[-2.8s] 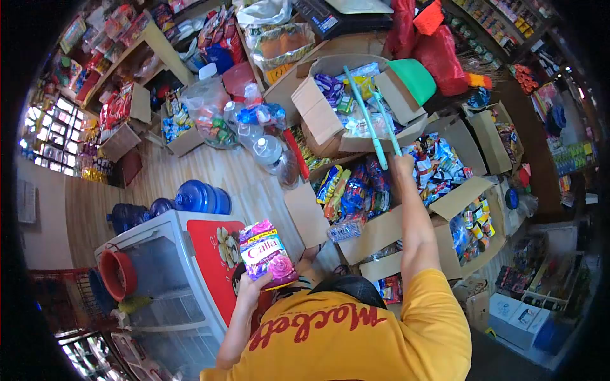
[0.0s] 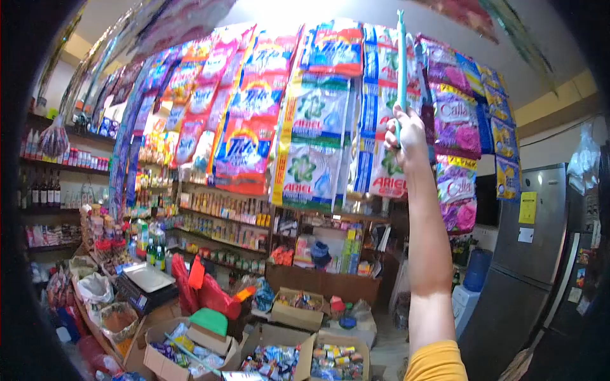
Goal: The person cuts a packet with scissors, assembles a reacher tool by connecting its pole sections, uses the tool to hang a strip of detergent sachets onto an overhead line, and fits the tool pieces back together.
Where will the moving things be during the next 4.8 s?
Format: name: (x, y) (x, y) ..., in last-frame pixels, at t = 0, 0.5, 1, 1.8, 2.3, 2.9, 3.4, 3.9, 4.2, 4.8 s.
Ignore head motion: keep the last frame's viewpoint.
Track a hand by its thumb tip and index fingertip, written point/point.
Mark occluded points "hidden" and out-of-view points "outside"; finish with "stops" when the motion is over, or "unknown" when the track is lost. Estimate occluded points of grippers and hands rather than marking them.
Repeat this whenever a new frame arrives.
purple Calla detergent sachet strip: hidden (245, 350) (264, 335) (313, 340) (310, 296) (411, 260) (418, 277) (393, 277) (371, 265) (369, 167)
teal pole section with forked hook: hidden (302, 288) (289, 350) (313, 365) (353, 348) (405, 316) (417, 291) (394, 308) (399, 298) (408, 73)

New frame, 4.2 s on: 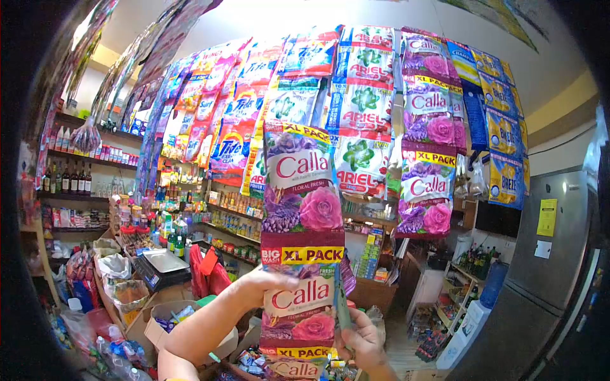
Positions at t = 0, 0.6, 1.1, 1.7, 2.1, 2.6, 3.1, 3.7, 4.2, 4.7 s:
purple Calla detergent sachet strip: (302, 252) (292, 154) (343, 99) (320, 179) (242, 148) (330, 88) (313, 299) outside outside outside
teal pole section with forked hook: (341, 295) (350, 67) (407, 52) (352, 106) (272, 59) (380, 65) (346, 171) (192, 312) (143, 354) (236, 316)
left hand: (293, 283)/(312, 260) (271, 142)/(286, 122) (320, 79)/(322, 63) (315, 272)/(314, 231) (243, 193)/(244, 156) (319, 94)/(313, 67) (334, 195)/(315, 160) (255, 358)/(242, 334) outside outside
right hand: (345, 333)/(343, 310) (366, 91)/(363, 85) (403, 41)/(406, 46) (363, 120)/(353, 110) (293, 66)/(291, 60) (372, 73)/(373, 75) (337, 226)/(337, 219) outside outside (240, 380)/(245, 368)

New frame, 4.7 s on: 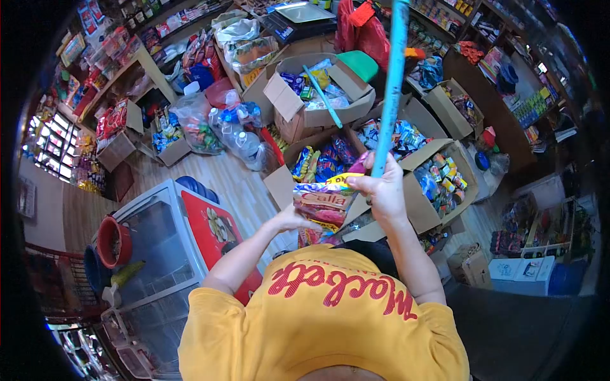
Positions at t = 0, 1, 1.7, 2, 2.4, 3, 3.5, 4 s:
purple Calla detergent sachet strip: (322, 202) (350, 202) (333, 170) (328, 177) stops
teal pole section with forked hook: (394, 76) (403, 141) (332, 79) (334, 82) (334, 89) (309, 120) (319, 136) (308, 127)
plain teal pole section: (322, 96) (322, 96) (322, 96) (327, 97) (313, 120) (278, 130) (290, 145) (280, 150)
left hand: (322, 231)/(327, 206) (349, 190)/(350, 189) (340, 160)/(342, 155) (336, 144)/(335, 141) (307, 101)/(317, 106) (283, 117)/(288, 133) (284, 122)/(291, 130) (283, 134)/(282, 140)
right hand: (352, 180)/(370, 164) (387, 188)/(387, 190) (334, 120)/(338, 118) (333, 123)/(340, 120) (337, 151)/(338, 149) (310, 195)/(306, 184) (323, 185)/(310, 180) (322, 164)/(323, 158)

